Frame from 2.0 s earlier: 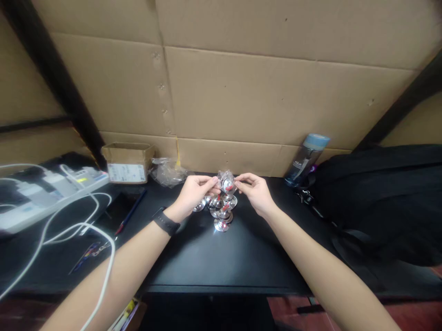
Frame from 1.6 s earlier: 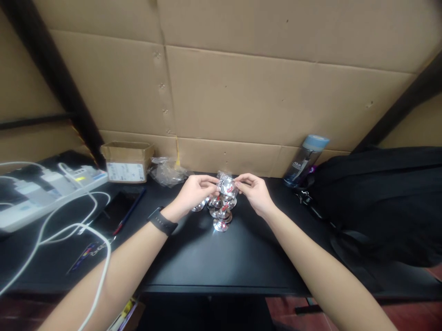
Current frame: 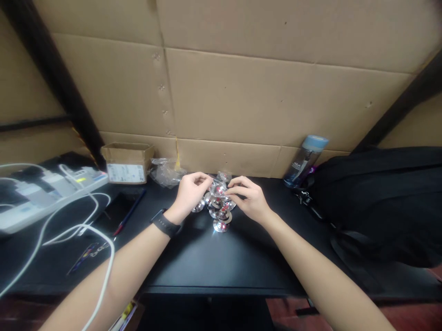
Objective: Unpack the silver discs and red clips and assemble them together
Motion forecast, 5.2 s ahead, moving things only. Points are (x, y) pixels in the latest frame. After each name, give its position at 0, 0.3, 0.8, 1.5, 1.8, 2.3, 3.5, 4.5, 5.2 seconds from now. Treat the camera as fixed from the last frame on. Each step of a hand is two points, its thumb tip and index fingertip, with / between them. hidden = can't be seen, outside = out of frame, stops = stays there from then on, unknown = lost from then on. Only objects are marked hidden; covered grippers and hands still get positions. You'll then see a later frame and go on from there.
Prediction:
silver disc with red clip: (218, 190) (218, 184) (218, 182) (220, 184) (224, 183) (221, 183) (214, 190) (222, 213) (221, 213)
clear plastic wrapper: (218, 188) (219, 182) (220, 180) (226, 179) (228, 180) (234, 176) (244, 178) (241, 179) (230, 183)
left hand: (213, 179)/(213, 182) (207, 176)/(207, 178) (211, 179)/(204, 171) (215, 180)/(217, 178) (221, 184)/(220, 179) (216, 182)/(213, 181) (213, 186)/(211, 185) (223, 206)/(223, 204) (224, 204)/(226, 199)
right hand: (229, 194)/(223, 196) (228, 193)/(226, 193) (232, 184)/(236, 189) (235, 184)/(241, 178) (235, 184)/(239, 179) (243, 177)/(249, 173) (256, 178)/(254, 175) (250, 176)/(251, 175) (238, 183)/(237, 179)

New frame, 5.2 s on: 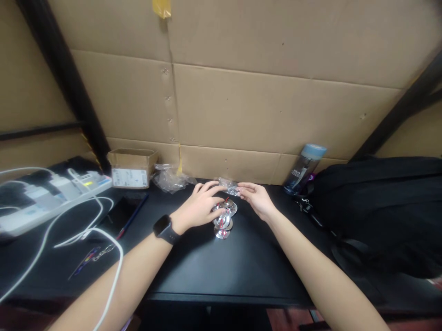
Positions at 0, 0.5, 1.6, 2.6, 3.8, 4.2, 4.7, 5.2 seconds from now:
clear plastic wrapper: (231, 189) (215, 177) (197, 180) (193, 182) stops
clear plastic wrapper: (224, 182) hidden (226, 183) (228, 188) (230, 190) (227, 192) stops
silver disc: hidden hidden (226, 184) (227, 188) (229, 194) (227, 196) (224, 194) (217, 195)
left hand: (225, 210)/(227, 205) (210, 189)/(213, 185) (202, 188)/(201, 191) (226, 197)/(227, 197) (227, 191)/(224, 191) (228, 193)/(224, 200) (219, 187)/(217, 194) (213, 182)/(212, 187)
right hand: (239, 190)/(238, 186) (244, 186)/(244, 183) (235, 191)/(230, 190) (231, 192)/(231, 188) (235, 189)/(232, 191) (229, 195)/(227, 196) (234, 189)/(234, 193) (242, 183)/(243, 185)

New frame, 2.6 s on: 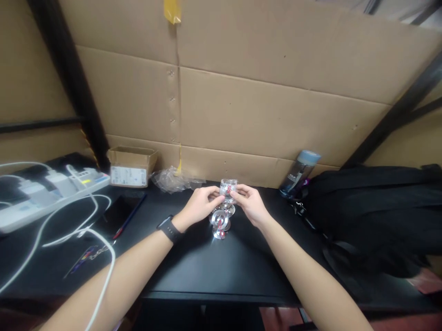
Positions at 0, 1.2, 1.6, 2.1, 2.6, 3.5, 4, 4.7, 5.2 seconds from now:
clear plastic wrapper: (228, 189) (231, 191) (229, 194) (227, 194) (226, 195) (223, 187) (223, 187) (175, 169) (180, 177)
silver disc: (227, 190) (230, 196) (227, 198) (225, 195) (217, 196) (221, 192) (223, 193) (234, 190) (227, 192)
red clip: hidden hidden hidden hidden (219, 196) (224, 193) (227, 196) (237, 191) (232, 193)
left hand: (226, 198)/(227, 199) (228, 193)/(225, 192) (228, 195)/(224, 202) (220, 188)/(218, 195) (214, 183)/(212, 188) (219, 185)/(219, 182) (223, 189)/(223, 186) (167, 166)/(167, 162) (226, 204)/(228, 184)
right hand: (232, 194)/(231, 190) (236, 191)/(232, 193) (230, 197)/(227, 198) (235, 191)/(234, 195) (242, 185)/(242, 187) (231, 197)/(226, 193) (229, 198)/(226, 195) (238, 189)/(238, 189) (233, 193)/(230, 195)

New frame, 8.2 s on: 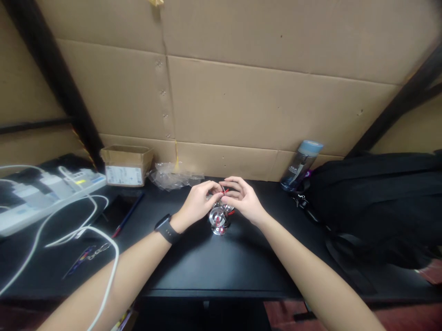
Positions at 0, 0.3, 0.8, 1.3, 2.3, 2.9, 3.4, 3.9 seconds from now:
silver disc: (222, 190) (225, 191) (252, 199) hidden hidden hidden hidden hidden
red clip: (224, 193) (227, 194) (207, 191) hidden hidden hidden hidden hidden
silver disc: hidden hidden (227, 205) (227, 208) (228, 204) (238, 198) stops
red clip: hidden hidden (232, 212) (228, 209) (230, 205) (238, 198) stops
left hand: (222, 193)/(222, 194) (223, 195)/(224, 196) (206, 190)/(207, 192) (197, 181)/(202, 181) (214, 207)/(219, 209) (196, 190)/(208, 185) (207, 210)/(212, 207) (208, 213)/(215, 208)
right hand: (224, 201)/(226, 183) (224, 204)/(221, 185) (252, 209)/(247, 198) (231, 230)/(223, 213) (232, 218)/(223, 207) (236, 211)/(228, 198) (234, 212)/(227, 199) (233, 213)/(227, 199)

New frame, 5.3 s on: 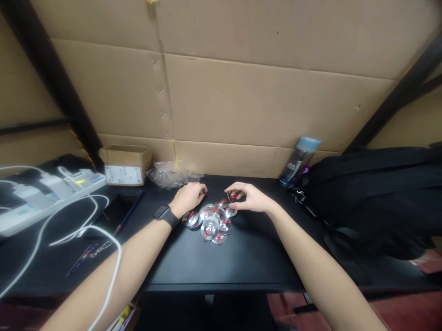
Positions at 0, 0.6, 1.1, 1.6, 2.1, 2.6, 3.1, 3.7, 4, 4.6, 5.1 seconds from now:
silver disc: (235, 195) (229, 195) (231, 188) (250, 192) (252, 201) hidden hidden hidden hidden hidden hidden
red clip: (235, 194) (228, 194) (221, 188) (205, 193) stops
silver disc: (223, 206) (223, 206) (223, 206) (223, 206) (223, 206) (223, 206) (222, 205) (219, 191) (219, 191) (238, 183) (252, 199)
red clip: (224, 201) (224, 201) (224, 201) (224, 201) (224, 201) (224, 201) (224, 201) (223, 191) (223, 193) (208, 189) (204, 195)
left hand: (203, 195)/(206, 194) (222, 195)/(220, 199) (219, 189)/(217, 194) (202, 192)/(200, 195) (199, 195)/(197, 198) (199, 193)/(198, 196) (199, 193)/(199, 195) (222, 194)/(221, 194) (219, 195)/(220, 196) (204, 190)/(204, 193) (203, 196)/(201, 197)
right hand: (231, 209)/(224, 194) (224, 205)/(220, 189) (230, 197)/(227, 182) (251, 200)/(247, 191) (256, 208)/(249, 197) (226, 209)/(217, 199) (225, 203)/(221, 204) (223, 190)/(222, 190) (220, 200)/(220, 186) (235, 190)/(234, 178) (253, 208)/(249, 196)

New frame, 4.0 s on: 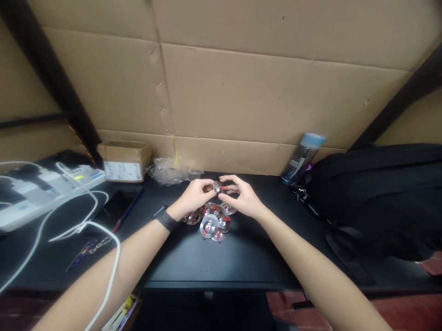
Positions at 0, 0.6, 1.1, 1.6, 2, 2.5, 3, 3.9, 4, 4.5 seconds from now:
silver disc: (218, 188) (239, 179) (252, 196) (253, 197) hidden hidden hidden hidden hidden hidden
red clip: (223, 189) (208, 185) (204, 191) (204, 192) (204, 192) (204, 192) (204, 192) (204, 192) (204, 192) hidden
silver disc: (229, 208) (229, 208) (229, 208) (229, 208) (230, 207) (229, 189) (228, 192) (254, 195) stops
red clip: hidden (228, 207) (228, 207) (228, 207) (231, 207) (232, 185) (228, 193) (211, 197) stops
left hand: (219, 192)/(220, 193) (204, 187)/(204, 189) (202, 193)/(201, 194) (201, 191)/(200, 193) (202, 190)/(201, 191) (211, 189)/(213, 185) (222, 194)/(224, 193) (196, 187)/(205, 183) (198, 189)/(206, 187) (210, 192)/(209, 188)
right hand: (220, 197)/(220, 182) (235, 187)/(235, 174) (254, 205)/(250, 193) (252, 206)/(246, 192) (229, 218)/(220, 208) (233, 199)/(225, 182) (226, 202)/(217, 188) (258, 204)/(250, 195) (258, 205)/(249, 196) (255, 204)/(247, 193)

